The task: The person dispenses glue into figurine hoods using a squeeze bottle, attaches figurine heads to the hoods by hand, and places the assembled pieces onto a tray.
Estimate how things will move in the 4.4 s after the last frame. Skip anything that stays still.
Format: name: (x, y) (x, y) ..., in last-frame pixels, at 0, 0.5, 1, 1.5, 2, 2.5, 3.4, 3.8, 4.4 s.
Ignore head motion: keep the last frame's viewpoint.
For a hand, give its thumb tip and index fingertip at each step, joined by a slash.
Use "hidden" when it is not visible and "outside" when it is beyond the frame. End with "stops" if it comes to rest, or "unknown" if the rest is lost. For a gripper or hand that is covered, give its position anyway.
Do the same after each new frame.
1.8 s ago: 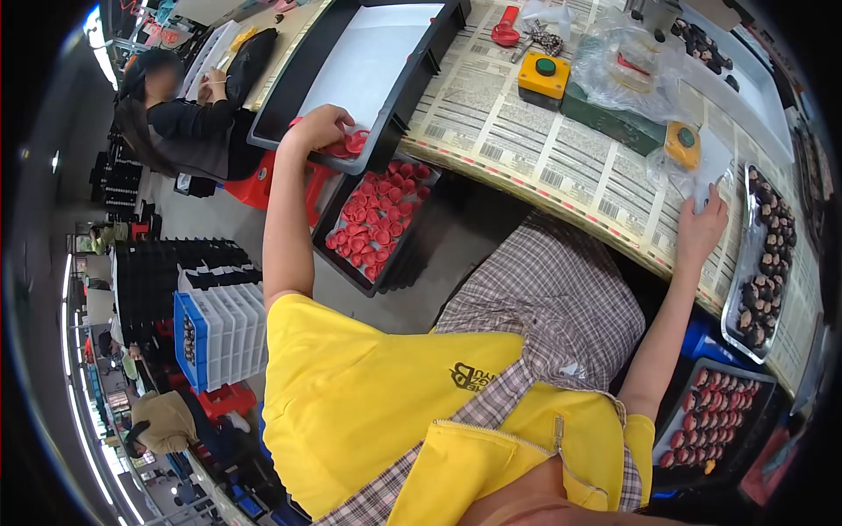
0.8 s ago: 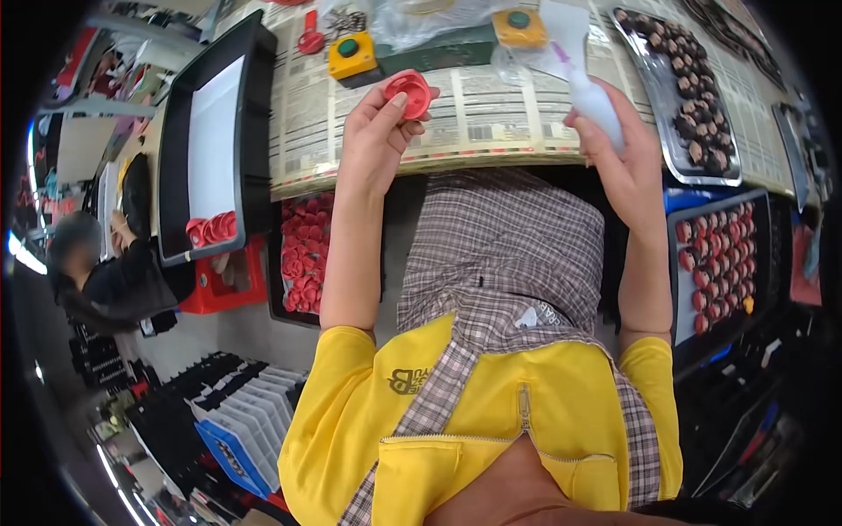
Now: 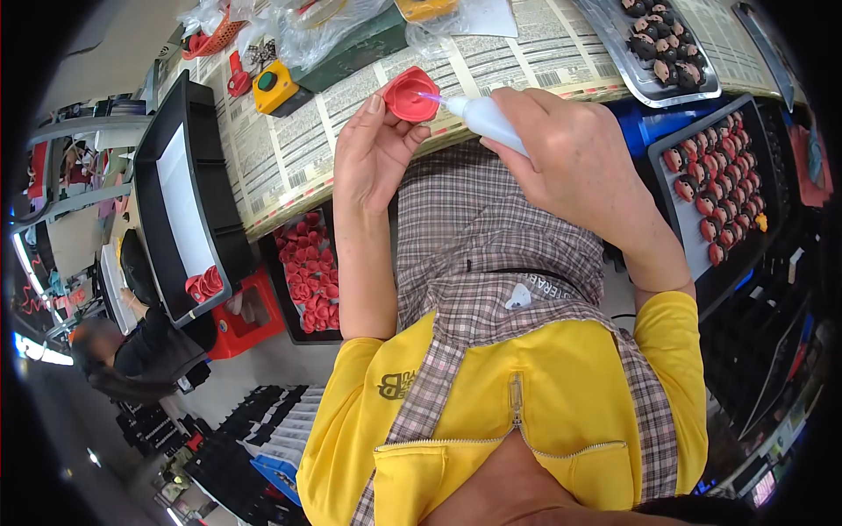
white squeeze glue bottle with purple nozzle: (495, 122) (475, 115) (473, 115) (474, 127) (481, 113) (474, 107) (483, 109) (478, 123) (475, 135)
red figurine hood: (412, 97) (407, 96) (409, 95) (407, 93) (398, 92) (396, 91) (393, 90) (391, 90) (401, 95)
left hand: (368, 97)/(402, 82) (365, 98)/(399, 77) (365, 97)/(400, 75) (366, 94)/(397, 71) (355, 96)/(384, 74) unknown
right hand: (502, 144)/(504, 108) (490, 129)/(500, 113) (487, 133)/(496, 113) (495, 140)/(504, 127) (491, 137)/(494, 100) (481, 128)/(493, 101) (496, 123)/(509, 113) (483, 139)/(505, 128) (488, 149)/(500, 136)

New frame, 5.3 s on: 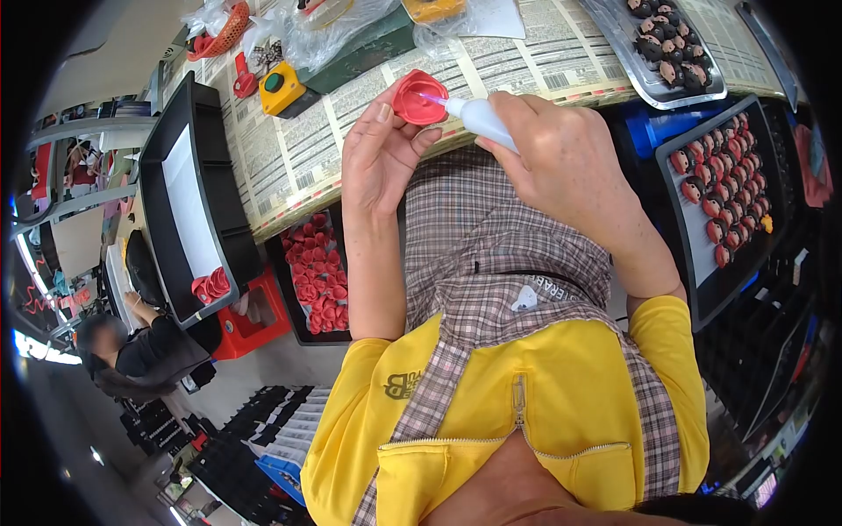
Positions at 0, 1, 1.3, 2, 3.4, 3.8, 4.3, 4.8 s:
white squeeze glue bottle with purple nozzle: (488, 122) (506, 16) stops
red figurine hood: (421, 99) (407, 98) (438, 90) (457, 98) (469, 102) (473, 107) (477, 115) (480, 122)
black-haired figurine head: hidden (658, 45) (649, 41) (566, 41) (477, 105) (473, 94) (469, 97) (475, 104)
left hand: (380, 103)/(409, 80) (377, 104)/(402, 84) (398, 96)/(425, 74) (424, 100)/(446, 77) (465, 120)/(461, 80) (487, 120)/(467, 87) (456, 102)/(469, 90) (451, 103)/(469, 92)
right hand: (483, 138)/(514, 130) (552, 16)/(580, 9) (643, 42)/(660, 45) (571, 65)/(577, 32) (492, 127)/(487, 83) (474, 118)/(477, 72) (470, 120)/(466, 78) (472, 128)/(470, 86)

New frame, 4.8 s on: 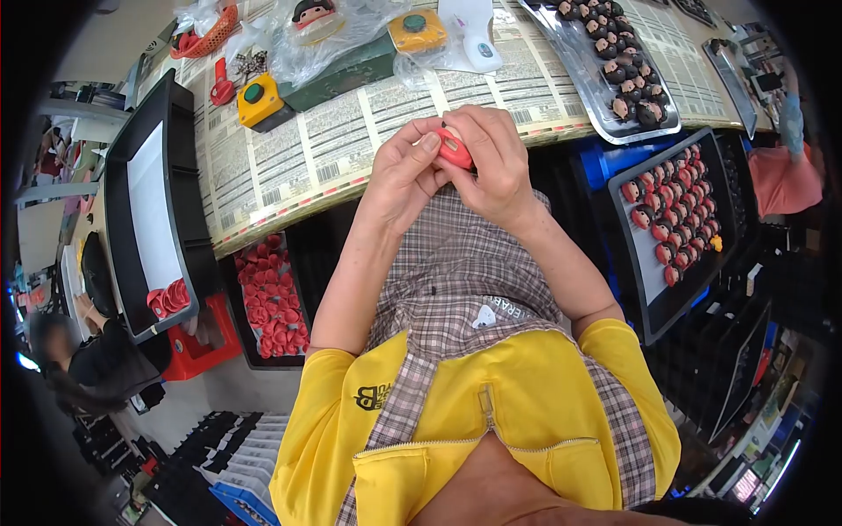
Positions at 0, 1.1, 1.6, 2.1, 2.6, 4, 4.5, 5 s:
red figurine hood: (454, 151) (344, 139) (278, 83) (314, 13) (322, 16) hidden hidden hidden
black-haired figurine head: (454, 134) (338, 123) (266, 70) outside outside hidden hidden hidden
black-haired figurine head with red hood: (313, 14) (307, 9) (361, 25) (438, 89) (436, 91) (554, 130) (548, 144) (556, 154)
left hand: (428, 131)/(445, 122) (345, 140)/(326, 116) (284, 84)/(262, 58) (318, 15)/outside (309, 15)/outside (516, 133)/(522, 101) (531, 140)/(535, 121) (536, 141)/(548, 125)
right hand: (445, 156)/(450, 117) (304, 20)/outside (352, 44)/outside (429, 100)/(444, 69) (425, 101)/(442, 70) (571, 137)/(564, 108) (562, 145)/(555, 128) (543, 171)/(570, 139)

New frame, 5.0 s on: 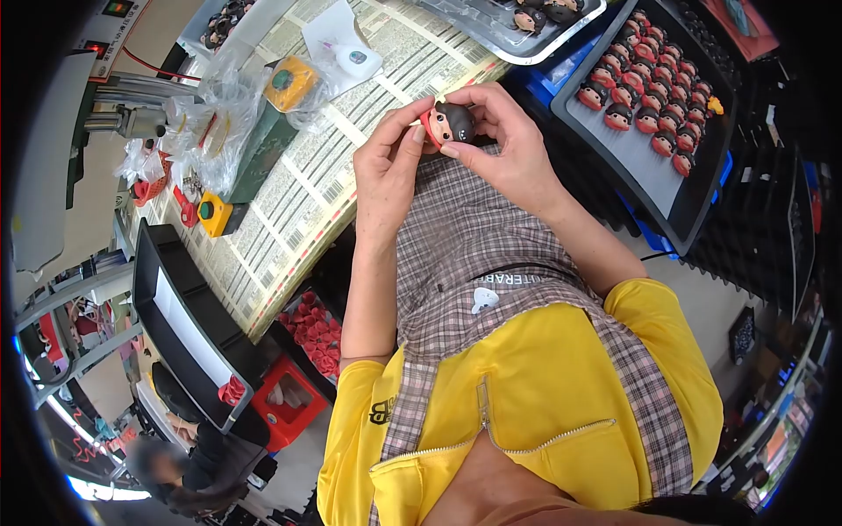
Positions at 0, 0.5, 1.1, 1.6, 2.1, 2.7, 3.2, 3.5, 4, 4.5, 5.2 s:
white squeeze glue bottle with purple nozzle: (357, 59) (357, 59) (357, 59) (357, 59) (357, 59) (357, 59) (357, 59) (357, 59) (357, 59) (345, 54) (366, 32)
black-haired figurine head with red hood: (449, 125) (458, 125) (459, 124) (457, 130) (608, 98) (642, 135) (656, 137) hidden hidden hidden hidden
red figurine hood: hidden hidden hidden hidden hidden hidden hidden hidden hidden (237, 386) (202, 364)
left hand: (421, 125)/(428, 100) (436, 138)/(437, 99) (440, 140)/(434, 100) (436, 137)/(436, 105) (424, 146)/(425, 119) (438, 140)/(444, 117) (441, 140)/(445, 119) (378, 145)/(383, 109) (271, 254)/(262, 216) (225, 384)/(216, 378) (193, 366)/(192, 361)
right hand: (446, 149)/(452, 101) (455, 148)/(462, 100) (458, 150)/(467, 104) (459, 154)/(466, 112) (602, 117)/(615, 84) (646, 148)/(648, 123) (639, 133)/(649, 102) (551, 114)/(555, 81) (346, 69)/(351, 36) (354, 66)/(347, 39) (359, 46)/(361, 26)

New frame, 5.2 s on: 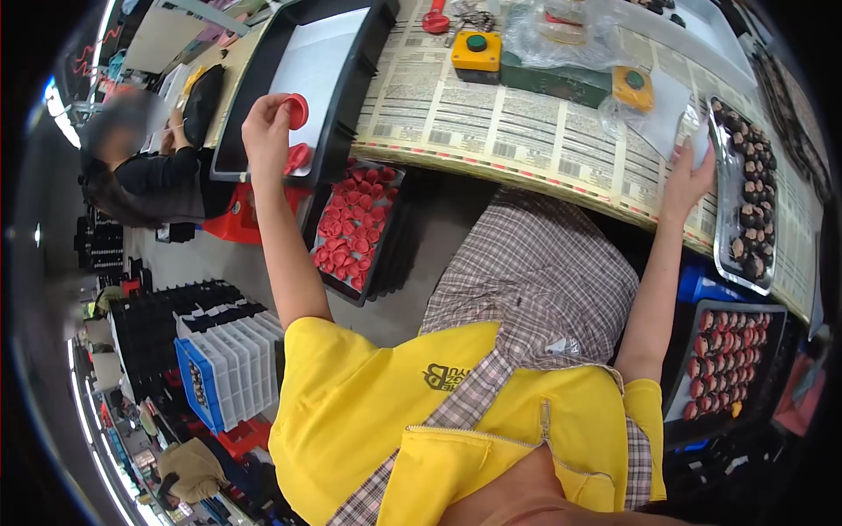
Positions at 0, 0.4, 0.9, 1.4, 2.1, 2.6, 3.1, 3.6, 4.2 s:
white squeeze glue bottle with purple nozzle: (699, 143) (680, 186) (653, 218) (639, 220) (632, 208) (628, 204) (627, 208) (632, 216) (637, 211)
red figurine hood: (293, 112) (534, 139) (579, 154) (583, 157) stops
left hand: (285, 103)/(288, 98) (535, 132)/(544, 123) (559, 135)/(582, 136) (561, 133)/(586, 135) stops
right hand: (687, 141)/(697, 133) (664, 187)/(673, 169) (643, 227)/(661, 206) (629, 229)/(650, 223) (623, 221)/(643, 220) (621, 220)/(640, 202) (619, 225)/(639, 207) (623, 227)/(643, 226) (626, 224)/(647, 220)

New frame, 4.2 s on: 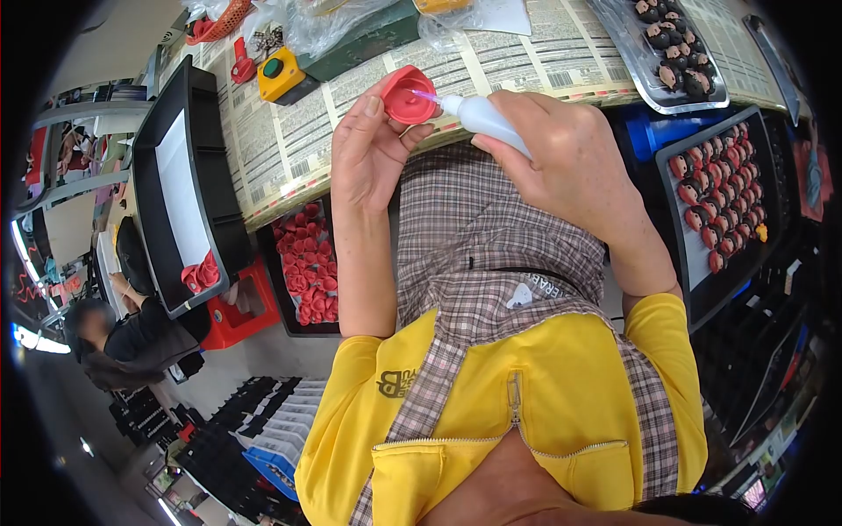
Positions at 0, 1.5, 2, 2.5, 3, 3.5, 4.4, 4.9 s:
white squeeze glue bottle with purple nozzle: (491, 120) (487, 140) (499, 132) (491, 120) (496, 117) (497, 121) (489, 127) (540, 59)
red figurine hood: (409, 96) (410, 100) (410, 99) (418, 102) (416, 101) (408, 97) (427, 106) (406, 99)
left hand: (368, 95)/(400, 74) (374, 95)/(403, 75) (371, 100)/(399, 79) (380, 107)/(405, 82) (388, 108)/(400, 80) (380, 108)/(390, 78) (385, 105)/(418, 85) (370, 102)/(401, 81)
right hand: (485, 142)/(510, 120) (486, 160)/(505, 138) (492, 151)/(517, 133) (485, 141)/(510, 123) (490, 135)/(519, 126) (492, 141)/(520, 132) (486, 145)/(512, 135) (520, 66)/(538, 57)

